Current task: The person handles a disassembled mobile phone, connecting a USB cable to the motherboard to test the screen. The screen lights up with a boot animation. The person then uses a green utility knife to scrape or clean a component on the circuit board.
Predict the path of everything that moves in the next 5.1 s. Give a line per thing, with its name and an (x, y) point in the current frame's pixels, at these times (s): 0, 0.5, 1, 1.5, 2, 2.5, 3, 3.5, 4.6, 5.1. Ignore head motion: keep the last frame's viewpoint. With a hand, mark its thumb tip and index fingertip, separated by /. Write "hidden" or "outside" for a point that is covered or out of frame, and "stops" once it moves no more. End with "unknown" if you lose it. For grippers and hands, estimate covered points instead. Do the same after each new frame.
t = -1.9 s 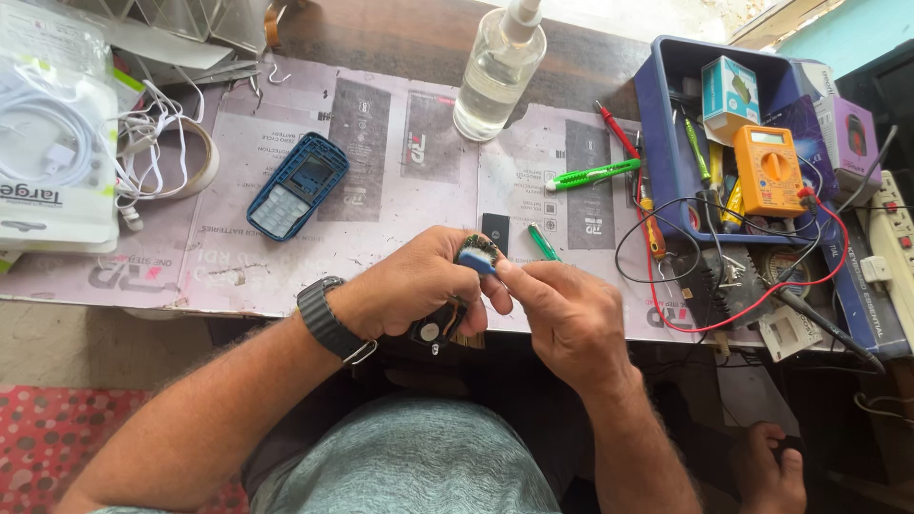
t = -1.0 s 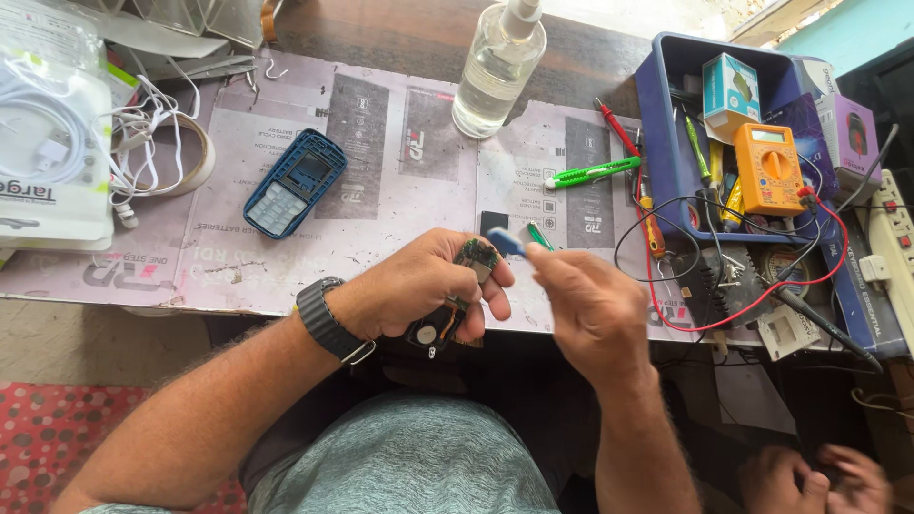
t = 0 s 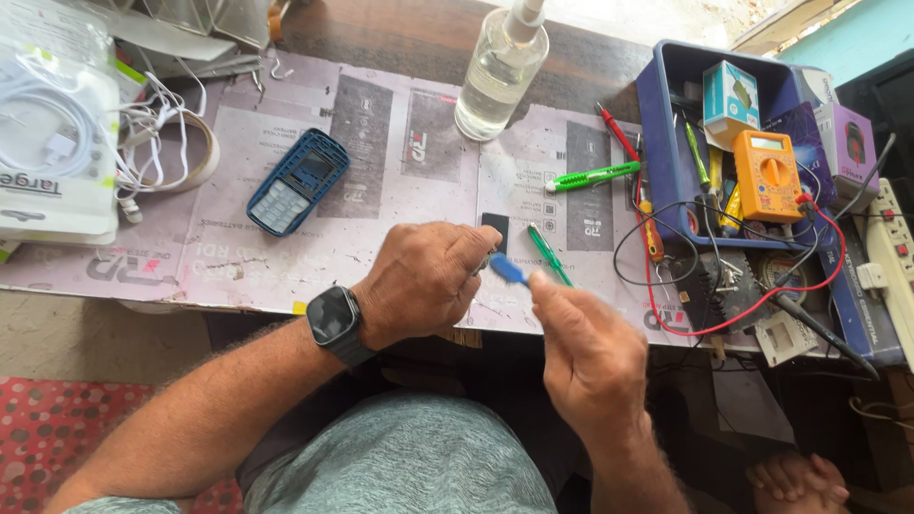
phone motherboard with screen: (481, 264) (481, 263) (481, 263) (403, 222) (465, 234) (417, 217) (430, 220) (473, 229) stops
blue toothbrush: (518, 276) (516, 273) (510, 276) (594, 257) (600, 264) stops
black phone battery: (496, 230) (496, 230) (496, 230) (496, 230) (496, 230) (496, 230) (505, 241) (499, 255) (520, 258) (480, 250)
left hand: (475, 267)/(494, 236) (475, 264)/(494, 235) (473, 267)/(492, 235) (417, 200)/(441, 181) (315, 161)/(441, 156) (409, 194)/(436, 196) (417, 220)/(444, 205) (462, 246)/(457, 189) (464, 235)/(480, 226) (451, 230)/(477, 228)
right hand: (539, 304)/(538, 273) (533, 301)/(534, 273) (528, 304)/(528, 277) (567, 254)/(589, 227) (492, 249)/(495, 221) (499, 231)/(500, 198) (492, 241)/(496, 197) (486, 233)/(487, 241) (540, 249)/(532, 225) (491, 249)/(502, 222)

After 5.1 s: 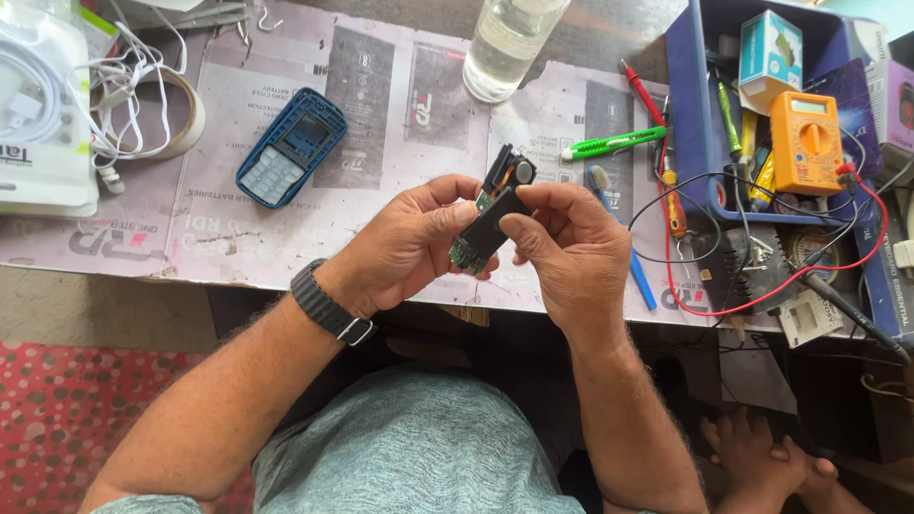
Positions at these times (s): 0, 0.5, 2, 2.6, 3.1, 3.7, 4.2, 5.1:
black phone battery: (497, 226) (493, 226) (508, 228) (508, 231) (504, 237) (482, 240) (486, 240) (487, 245)
left hand: (467, 204)/(494, 201) (467, 207)/(491, 205) (480, 225)/(495, 213) (483, 228)/(482, 226) (472, 214)/(495, 223) (470, 226)/(493, 225) (469, 229)/(496, 225) (471, 236)/(497, 226)
right hand: (509, 225)/(522, 195) (496, 277)/(509, 224) (492, 272)/(568, 185) (487, 278)/(560, 185) (489, 271)/(555, 192) (497, 271)/(517, 216) (496, 281)/(523, 215) (489, 287)/(519, 215)

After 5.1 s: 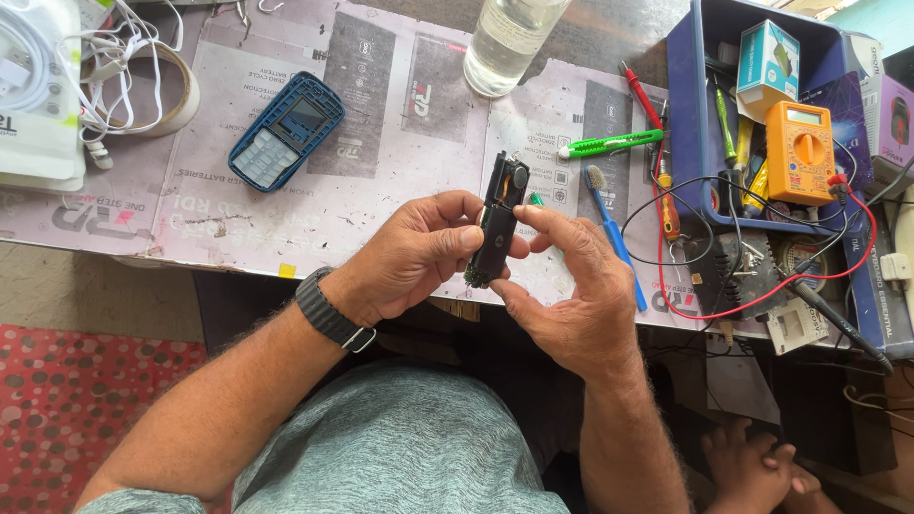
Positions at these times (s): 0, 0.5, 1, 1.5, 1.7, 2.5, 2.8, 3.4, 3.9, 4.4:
phone motherboard with screen: (494, 220) (516, 218) (526, 221) (507, 218) (463, 192) (444, 180) (432, 178) (393, 175) (400, 170) (425, 163)
black phone battery: (494, 241) (514, 242) (531, 244) hidden hidden hidden hidden hidden hidden hidden
left hand: (474, 231)/(499, 222) (485, 218)/(514, 226) (510, 238)/(506, 226) (496, 236)/(465, 226) (465, 218)/(419, 210) (443, 206)/(410, 218) (435, 207)/(402, 221) (390, 200)/(378, 211) (401, 191)/(403, 203) (424, 188)/(422, 192)
right hand: (489, 284)/(523, 212) (501, 283)/(593, 200) (502, 277)/(599, 205) (493, 273)/(551, 199) (503, 267)/(529, 219) (581, 339)/(626, 328) (805, 305)/(824, 304) outside (870, 310)/(885, 308) outside

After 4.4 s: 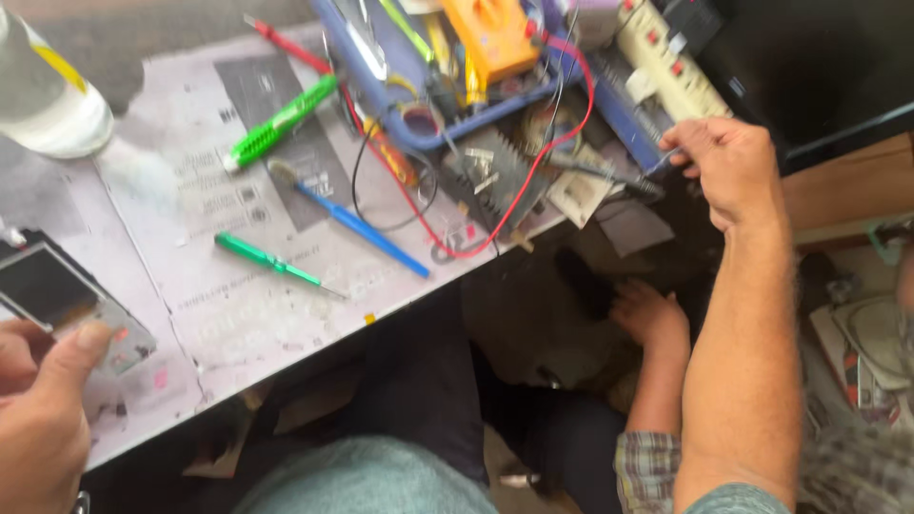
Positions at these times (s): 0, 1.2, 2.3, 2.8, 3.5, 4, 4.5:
phone motherboard with screen: (69, 300) (112, 290) (89, 264) (108, 269) (98, 264) (99, 272) (82, 267)
black USB cable: (663, 163) (364, 184) hidden (596, 46) (534, 82) (485, 89) (507, 95)
left hand: (94, 327)/(94, 333) (137, 318)/(88, 362) (112, 295)/(74, 350) (154, 261)/(124, 292) (114, 296)/(77, 340) (118, 304)/(81, 339) (107, 297)/(71, 339)
right hand: (682, 120)/(672, 130) (343, 147)/(356, 134) (669, 51)/(666, 33) (604, 49)/(599, 29) (547, 76)/(547, 69) (492, 90)/(508, 81) (526, 104)/(517, 90)

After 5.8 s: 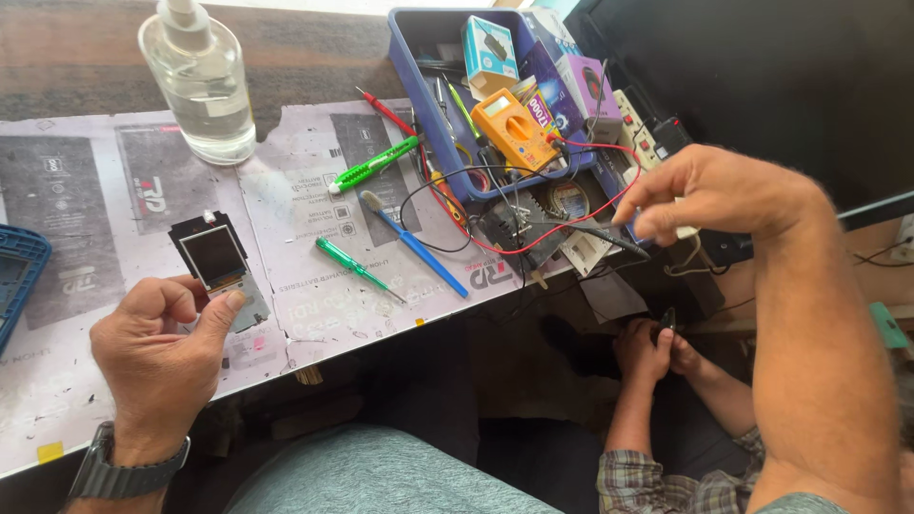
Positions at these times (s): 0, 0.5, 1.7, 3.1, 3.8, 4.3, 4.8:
phone motherboard with screen: (221, 271) (213, 299) (208, 268) (290, 274) stops
black USB cable: (607, 236) (496, 218) (528, 185) (346, 341) (330, 330) stops
left hand: (237, 295)/(201, 325) (223, 312)/(223, 311) (227, 295)/(188, 319) (298, 282)/(254, 307) stops
right hand: (639, 231)/(619, 221) (473, 246)/(509, 246) (535, 178)/(547, 171) (338, 342)/(347, 331) (339, 340)/(341, 330) (344, 333)/(340, 324) (346, 329)/(342, 322)

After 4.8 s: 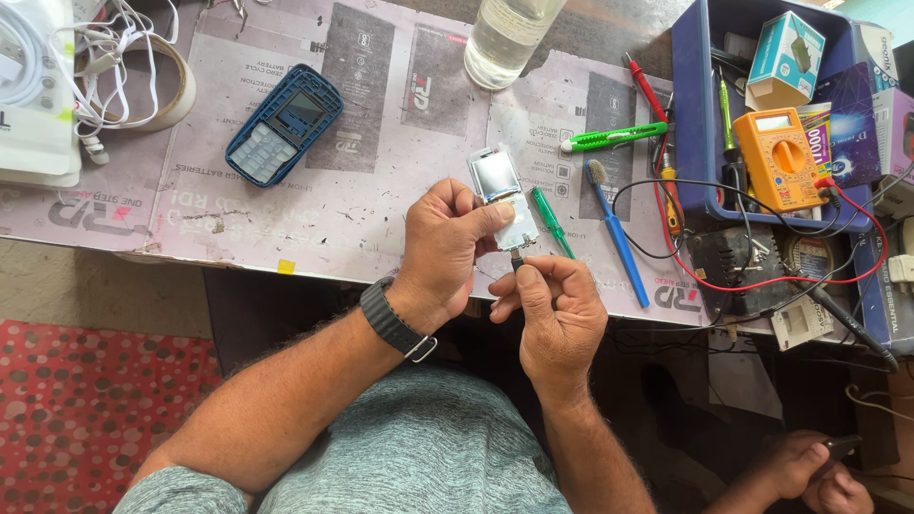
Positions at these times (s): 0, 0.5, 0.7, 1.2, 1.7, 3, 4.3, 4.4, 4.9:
phone motherboard with screen: (503, 197) (493, 188) (492, 186) (490, 186) (490, 190) (489, 186) stops
right hand: (529, 272)/(526, 264) (524, 269)/(523, 264) (526, 269)/(523, 262) (525, 268)/(522, 261) (506, 285)/(519, 269) (527, 273)/(525, 259) (514, 270)/(514, 260) (513, 269)/(514, 260) (590, 261)/(598, 254)

